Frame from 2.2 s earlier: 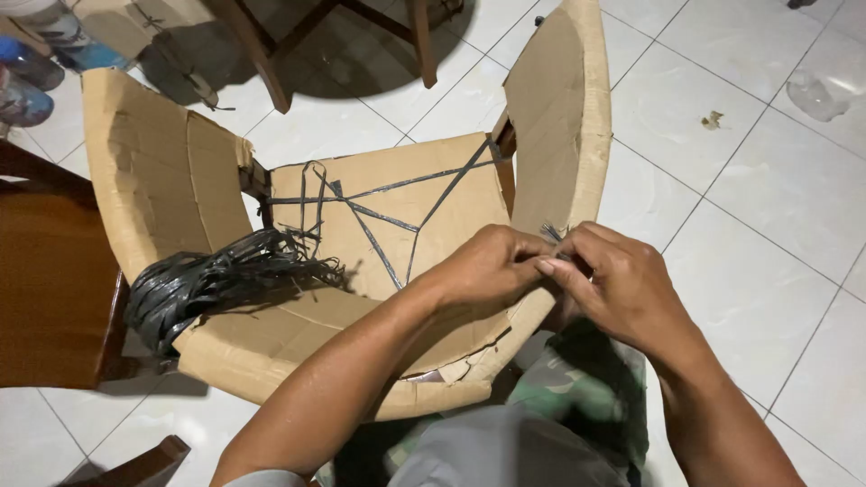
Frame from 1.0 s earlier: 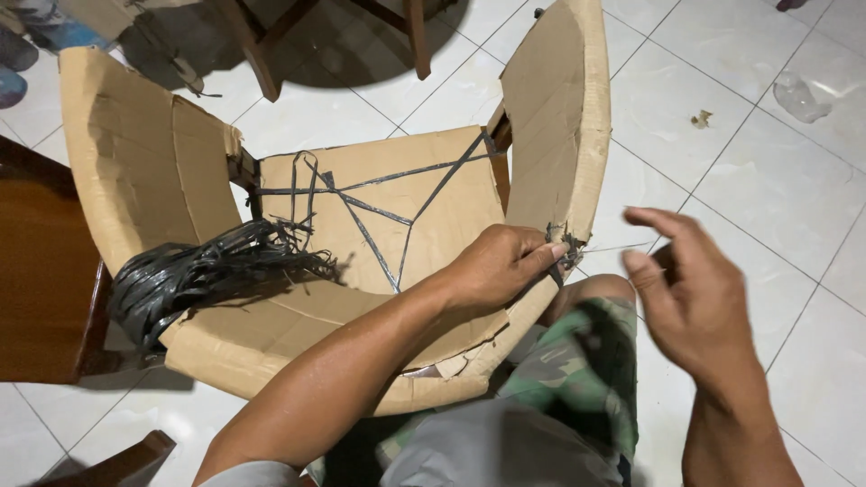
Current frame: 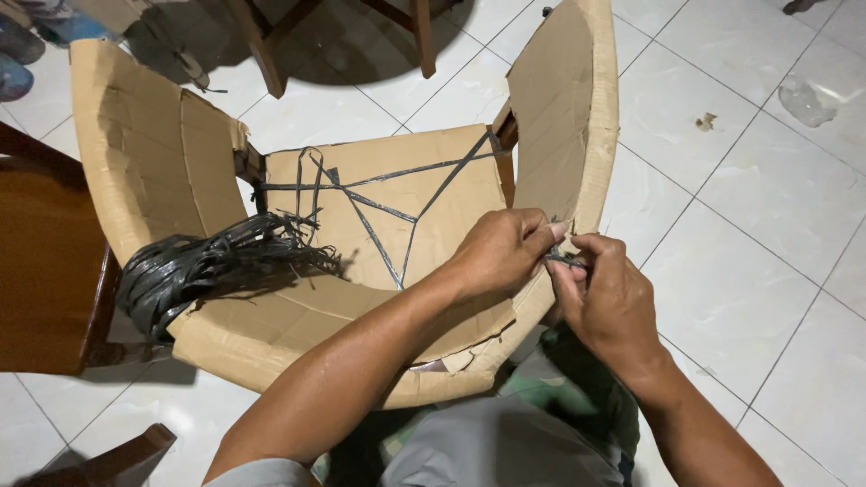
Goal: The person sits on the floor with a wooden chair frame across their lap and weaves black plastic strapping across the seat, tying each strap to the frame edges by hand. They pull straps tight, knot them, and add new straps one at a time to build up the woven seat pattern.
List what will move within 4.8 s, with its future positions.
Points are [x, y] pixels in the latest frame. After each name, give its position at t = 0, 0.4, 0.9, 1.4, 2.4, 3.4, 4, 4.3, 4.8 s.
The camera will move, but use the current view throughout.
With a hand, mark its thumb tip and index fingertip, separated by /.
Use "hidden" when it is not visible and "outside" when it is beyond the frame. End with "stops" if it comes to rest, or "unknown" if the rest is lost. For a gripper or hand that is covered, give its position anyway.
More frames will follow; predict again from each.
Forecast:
black plastic strap: [560, 257] [544, 261] [550, 263] [547, 275] [559, 279] [563, 276] [579, 266] [584, 263] [574, 247]
left hand: [559, 234]/[540, 261] [549, 236]/[548, 219] [547, 276]/[531, 265] [518, 273]/[504, 277] [544, 265]/[553, 255] [537, 269]/[530, 276] [565, 291]/[567, 274] [563, 284]/[563, 270] [562, 276]/[563, 275]
right hand: [553, 264]/[578, 239] [553, 264]/[550, 265] [556, 262]/[546, 267] [584, 291]/[582, 306] [603, 277]/[589, 286] [618, 271]/[616, 283] [590, 256]/[586, 272] [600, 250]/[596, 266] [569, 262]/[563, 258]

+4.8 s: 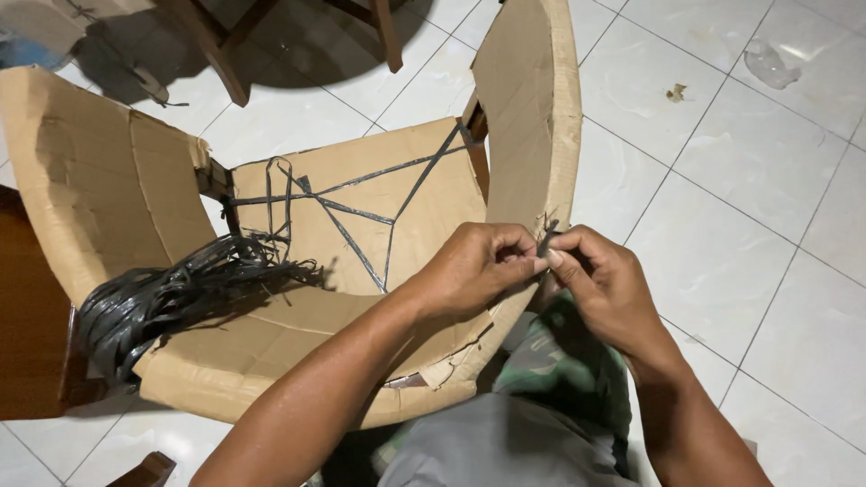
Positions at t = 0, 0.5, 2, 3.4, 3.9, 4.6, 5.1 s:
black plastic strap: [545, 245] [540, 239] [556, 269] [527, 256] [525, 266] [542, 275] [552, 276]
left hand: [536, 276]/[536, 275] [535, 266]/[533, 263] [586, 281]/[581, 285] [522, 219]/[515, 228] [518, 229]/[512, 214] [555, 272]/[555, 281] [550, 270]/[553, 273]
right hand: [543, 260]/[536, 256] [549, 252]/[542, 251] [563, 276]/[558, 291] [540, 278]/[536, 287] [541, 275]/[531, 293] [540, 277]/[532, 295] [546, 288]/[546, 286]

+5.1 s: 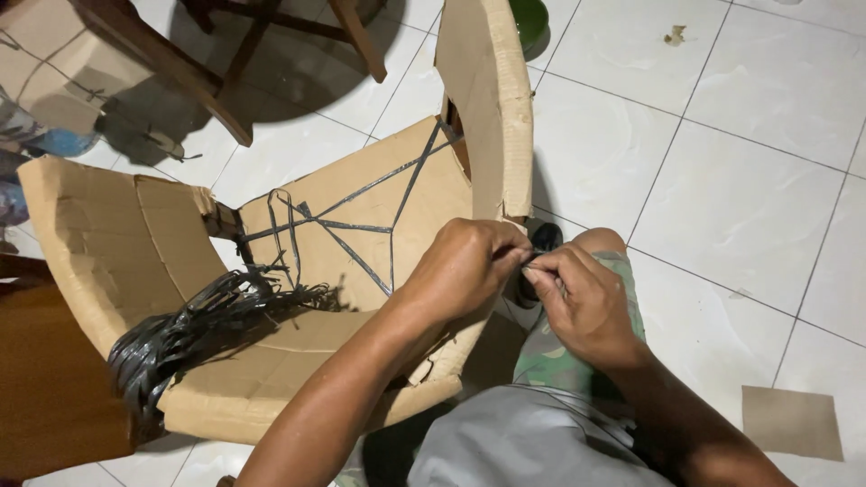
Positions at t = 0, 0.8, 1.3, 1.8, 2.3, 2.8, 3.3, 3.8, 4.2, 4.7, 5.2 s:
black plastic strap: [528, 258] [528, 258] [520, 266] [520, 267] [520, 262] [521, 258] [521, 253] [517, 257] [517, 253] [511, 259] [482, 265]
left hand: [521, 254]/[527, 256] [517, 256]/[520, 261] [514, 260]/[515, 254] [504, 271]/[508, 246] [511, 256]/[531, 252] [524, 257]/[526, 259] [519, 259]/[518, 265] [477, 290]/[497, 261] [487, 276]/[495, 252] [487, 272]/[493, 241] [268, 268]/[272, 269]
right hand: [526, 271]/[527, 270] [540, 263]/[537, 270] [529, 294]/[525, 300] [533, 295]/[530, 304] [530, 280]/[517, 280] [534, 250]/[514, 241] [532, 262]/[519, 251] [530, 264]/[529, 252] [532, 264]/[530, 255] [541, 260]/[532, 244] [609, 249]/[603, 223]

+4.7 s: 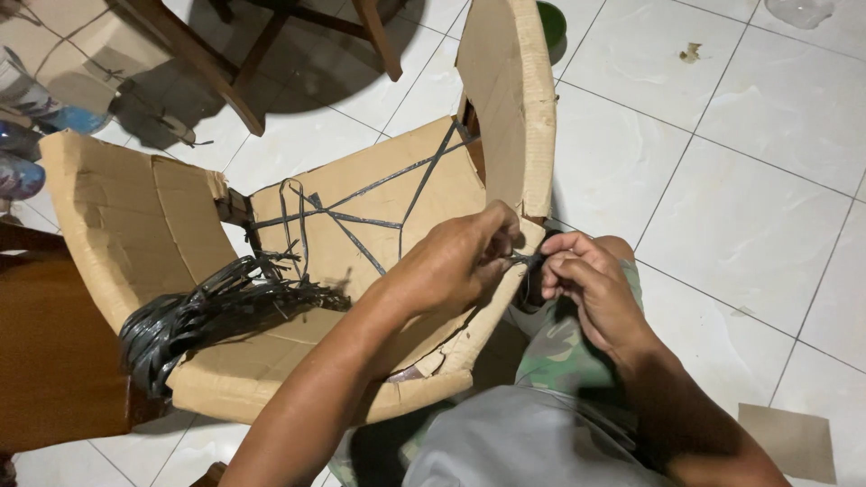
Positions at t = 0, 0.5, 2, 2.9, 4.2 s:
black plastic strap: [522, 258] [488, 269] stops
left hand: [499, 269]/[508, 238] [284, 253]/[287, 254] [155, 395]/[146, 391] [134, 406]/[134, 381] [262, 164]/[278, 181]
right hand: [552, 261]/[543, 245] [620, 254]/[616, 228] [629, 222]/[620, 207] [618, 237]/[608, 219] [404, 38]/[400, 60]

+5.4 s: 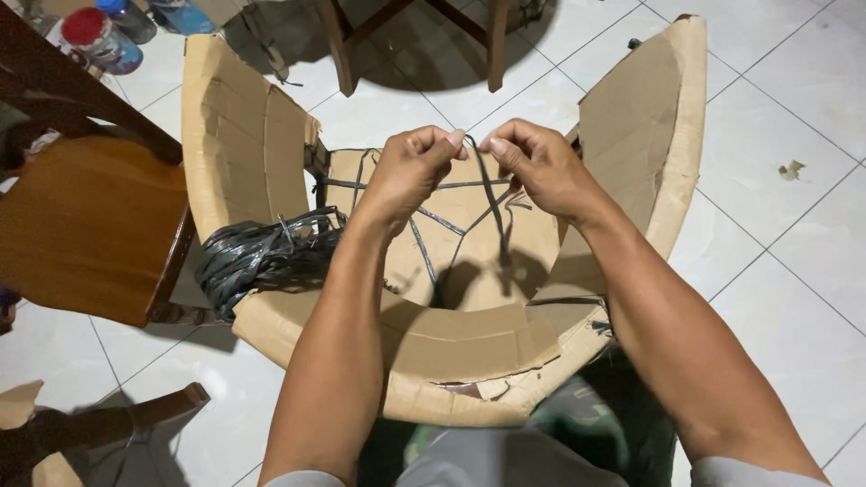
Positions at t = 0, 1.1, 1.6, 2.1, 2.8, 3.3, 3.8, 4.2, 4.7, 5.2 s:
black plastic strap: [484, 173] hidden [765, 394] [603, 317] [570, 238] [550, 191] [557, 161] [665, 170] [711, 125] [708, 104]
left hand: [461, 138]/[464, 154] [560, 293]/[547, 283] [542, 337]/[514, 350] [526, 306]/[515, 295] [573, 248]/[563, 266] [547, 186]/[549, 188] [551, 145]/[550, 148] [598, 108]/[600, 117] [682, 85]/[683, 95] [713, 86]/[717, 97]

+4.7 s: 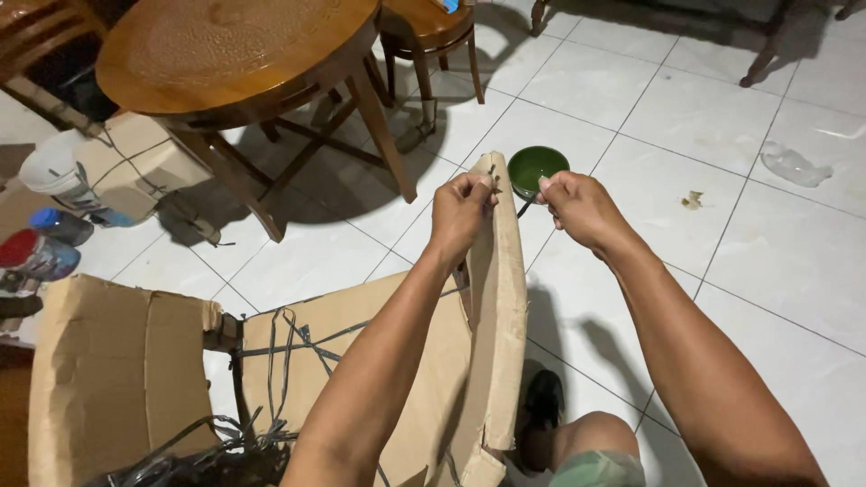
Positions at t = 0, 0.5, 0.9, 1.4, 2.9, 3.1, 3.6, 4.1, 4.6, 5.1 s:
black plastic strap: [524, 207] [508, 195] [498, 171] [502, 183] [493, 192] [483, 199] [493, 199] [498, 197] [509, 195] [516, 196]
left hand: [486, 182]/[492, 189] [507, 179]/[517, 184] [504, 176]/[515, 192] [501, 180]/[509, 193] [487, 179]/[488, 195] [482, 181]/[487, 200] [497, 212]/[494, 197] [483, 202]/[481, 208] [484, 187]/[490, 192] [506, 190]/[508, 193]
right hand: [545, 182]/[543, 201] [515, 172]/[518, 183] [521, 157]/[515, 151] [522, 160]/[518, 159] [501, 203]/[500, 185] [494, 207]/[502, 207] [502, 197]/[504, 202] [521, 188]/[519, 191] [549, 209]/[546, 216] [559, 174]/[557, 184]

